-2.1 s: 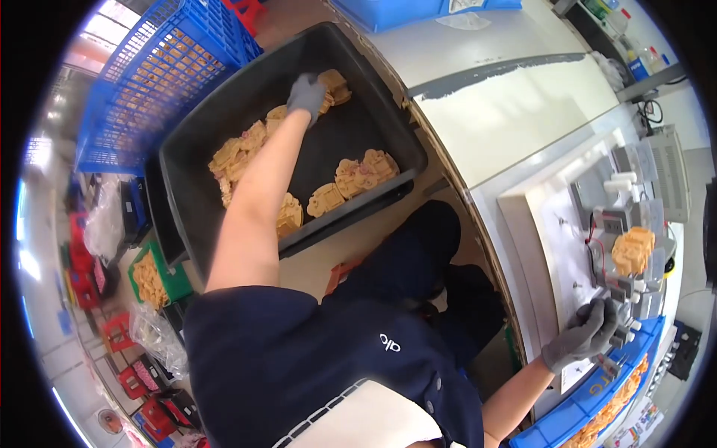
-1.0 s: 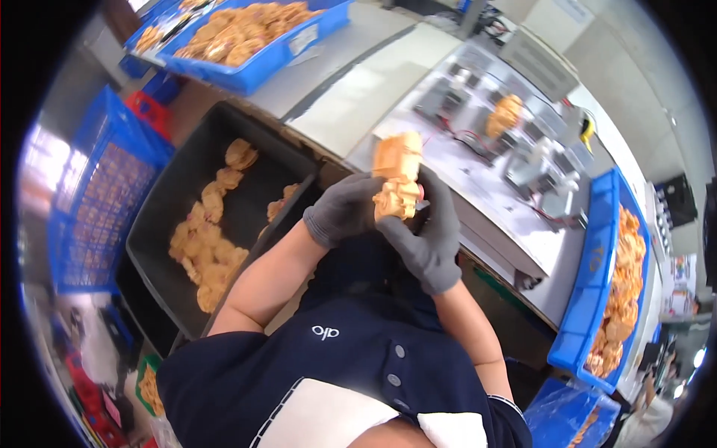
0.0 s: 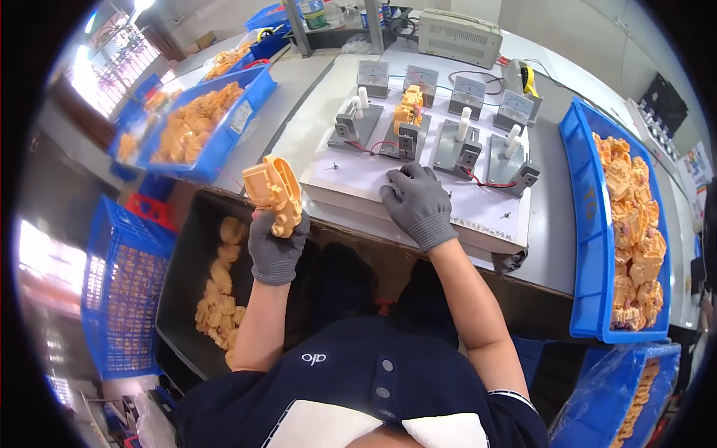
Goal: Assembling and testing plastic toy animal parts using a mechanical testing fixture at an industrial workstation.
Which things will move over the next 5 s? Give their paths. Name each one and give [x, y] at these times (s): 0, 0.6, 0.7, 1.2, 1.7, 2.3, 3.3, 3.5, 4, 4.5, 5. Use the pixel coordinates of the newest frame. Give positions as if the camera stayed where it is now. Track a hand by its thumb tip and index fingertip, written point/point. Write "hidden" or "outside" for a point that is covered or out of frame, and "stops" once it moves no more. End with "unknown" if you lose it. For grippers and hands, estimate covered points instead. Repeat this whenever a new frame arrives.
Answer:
orange plastic toy gearbox: [409, 109] [409, 109] [409, 109] [409, 109] [409, 109] [409, 109] [407, 105] [412, 109] [421, 97] [246, 101] [170, 111]
orange plastic toy gearbox: [274, 194] [339, 168] [337, 167] [324, 153] [356, 154] [344, 151] [391, 166] [384, 167] [375, 169] [250, 109] [183, 111]
left hand: [261, 212]/[284, 195] [324, 183]/[348, 154] [323, 184]/[345, 153] [314, 173]/[341, 131] [338, 165]/[351, 128] [326, 146]/[355, 128] [377, 187]/[401, 158] [383, 191]/[399, 160] [377, 190]/[401, 155] [233, 129]/[263, 89] [176, 106]/[179, 101]
right hand: [389, 189]/[393, 179] [421, 181]/[424, 168] [422, 184]/[424, 170] [409, 185]/[417, 169] [382, 191]/[394, 180] [378, 188]/[387, 181] [391, 117]/[410, 95] [395, 109]/[411, 91] [406, 101]/[417, 82] [293, 117]/[298, 75] [412, 144]/[419, 123]

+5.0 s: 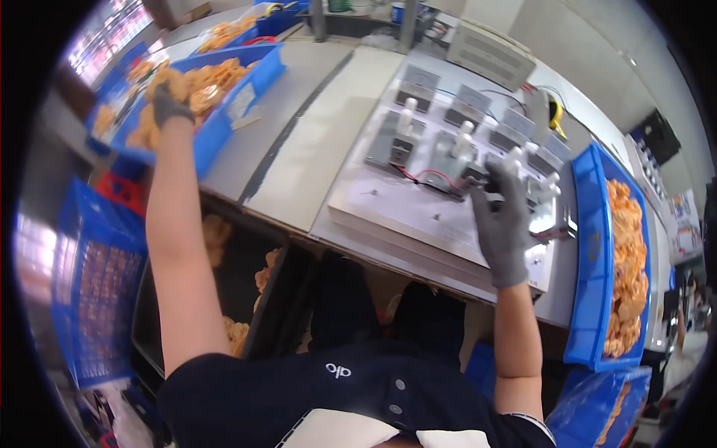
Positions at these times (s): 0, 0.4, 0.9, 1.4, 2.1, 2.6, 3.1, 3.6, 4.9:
orange plastic toy gearbox: [176, 87] [377, 79] [484, 114] [475, 137] [472, 141] stops
left hand: [169, 80]/[172, 74] [365, 60]/[355, 52] [494, 125]/[474, 96] [481, 163]/[464, 123] [461, 177]/[460, 140] [430, 88]/[423, 71] [201, 229]/[199, 223] [423, 195]/[438, 181] [331, 83]/[333, 77]
right hand: [476, 188]/[486, 166] [449, 210]/[465, 183] [443, 215]/[457, 185] [441, 214]/[454, 183] [448, 208]/[461, 181] [434, 212]/[450, 208] [469, 200]/[469, 199] [452, 210]/[456, 210] [456, 209]/[456, 208]

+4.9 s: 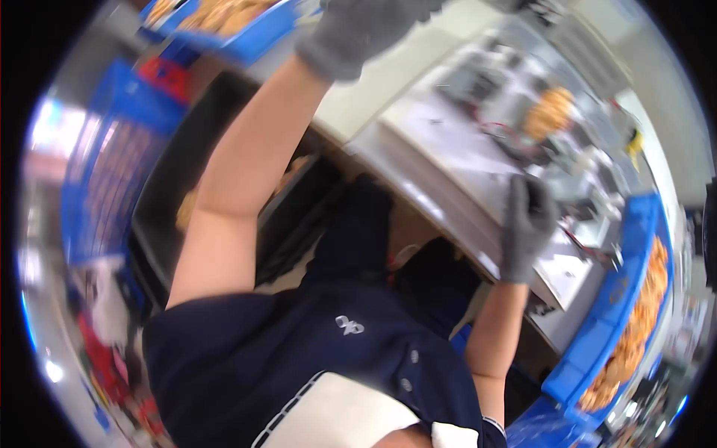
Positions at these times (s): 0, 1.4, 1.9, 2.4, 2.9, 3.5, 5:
orange plastic toy gearbox: [549, 114] [549, 114] [549, 114] [549, 114] [549, 114] [549, 114] [605, 370]
orange plastic toy gearbox: hidden [291, 161] [255, 96] [431, 100] [466, 105] [462, 118] [467, 149]
left hand: outside [292, 174]/[285, 146] [248, 94]/[261, 78] [412, 100]/[431, 101] [438, 81]/[473, 116] [459, 104]/[476, 76] [447, 142]/[474, 121]
right hand: [517, 178]/[516, 178] [529, 192]/[527, 192] [526, 185]/[525, 186] [486, 178]/[489, 177] [487, 175]/[494, 170] [476, 175]/[490, 168] [613, 378]/[620, 365]

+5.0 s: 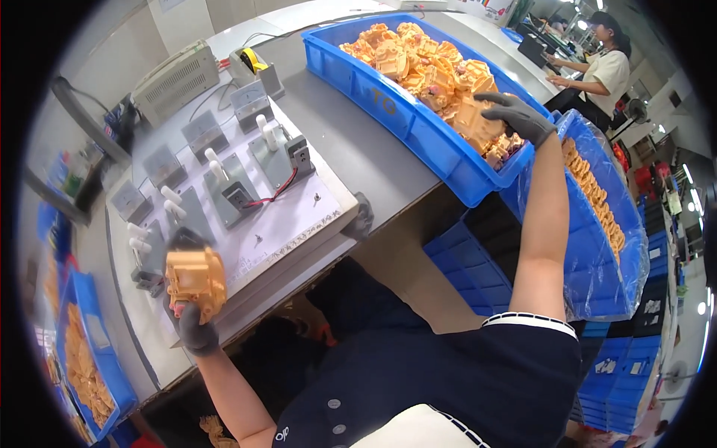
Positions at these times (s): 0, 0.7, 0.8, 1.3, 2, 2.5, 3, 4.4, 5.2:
orange plastic toy gearbox: [196, 282] [152, 229] [153, 221] [256, 103] [274, 116] [272, 132] stops
left hand: [185, 304]/[177, 269] [116, 247]/[126, 227] [116, 234]/[122, 213] [269, 99]/[251, 87] [287, 104]/[275, 110] [216, 149]/[200, 130] [163, 334]/[151, 317] [319, 165]/[270, 118] [317, 226]/[302, 219]
right hand: [484, 113]/[475, 100] [256, 206]/[257, 160] [303, 159]/[314, 124] [291, 170]/[304, 159] [296, 172]/[307, 160] [312, 193]/[313, 171] [315, 171]/[318, 160] [320, 162]/[318, 162] [322, 167]/[316, 162]

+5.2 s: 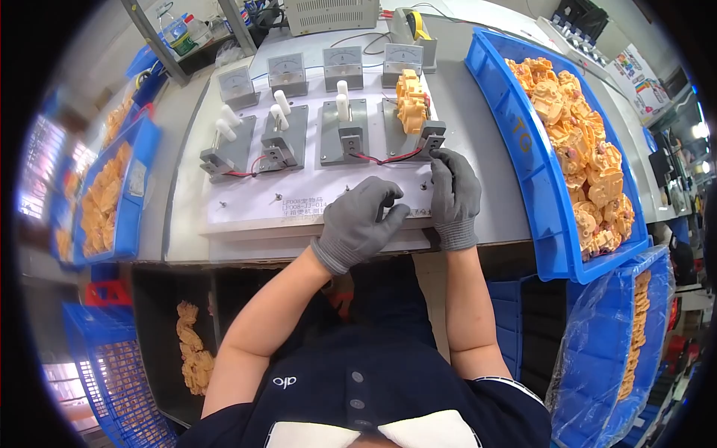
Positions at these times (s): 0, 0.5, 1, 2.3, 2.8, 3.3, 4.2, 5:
orange plastic toy gearbox: [411, 102] [411, 102] [411, 102] [411, 102] [447, 27] hidden hidden hidden
orange plastic toy gearbox: hidden hidden hidden hidden hidden hidden [199, 335] [107, 224]
left hand: [405, 214]/[396, 199] [398, 209]/[391, 194] [390, 196]/[386, 181] [430, 184]/[428, 136] [417, 194]/[421, 142] [284, 276]/[284, 257] [209, 327]/[205, 331] [104, 241]/[111, 208]
right hand: [439, 162]/[435, 154] [433, 168]/[427, 174] [432, 167]/[425, 180] [450, 136]/[456, 120] [445, 31]/[464, 11] [543, 69]/[541, 61] [554, 182]/[566, 163] [423, 147]/[435, 134]

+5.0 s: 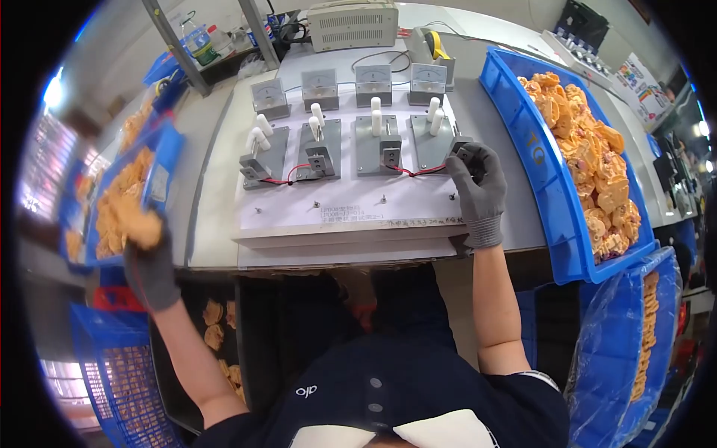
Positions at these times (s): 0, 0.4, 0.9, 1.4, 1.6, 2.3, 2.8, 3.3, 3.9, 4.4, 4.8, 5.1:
orange plastic toy gearbox: [137, 222] [415, 85] [444, 87] [436, 101] [443, 121] stops
left hand: [134, 237]/[143, 206] [416, 72]/[399, 53] [457, 94]/[435, 66] [480, 119]/[444, 101] [468, 99]/[430, 83] [419, 216]/[414, 205] stops
right hand: [456, 162]/[466, 151] [449, 168]/[461, 162] [448, 169]/[461, 162] [446, 169]/[458, 160] [448, 174]/[460, 159] [464, 184]/[464, 175] [466, 184]/[465, 177] [466, 184]/[465, 178] [458, 188]/[460, 186] [457, 188]/[459, 190] [457, 188]/[461, 177] [453, 191]/[461, 174]

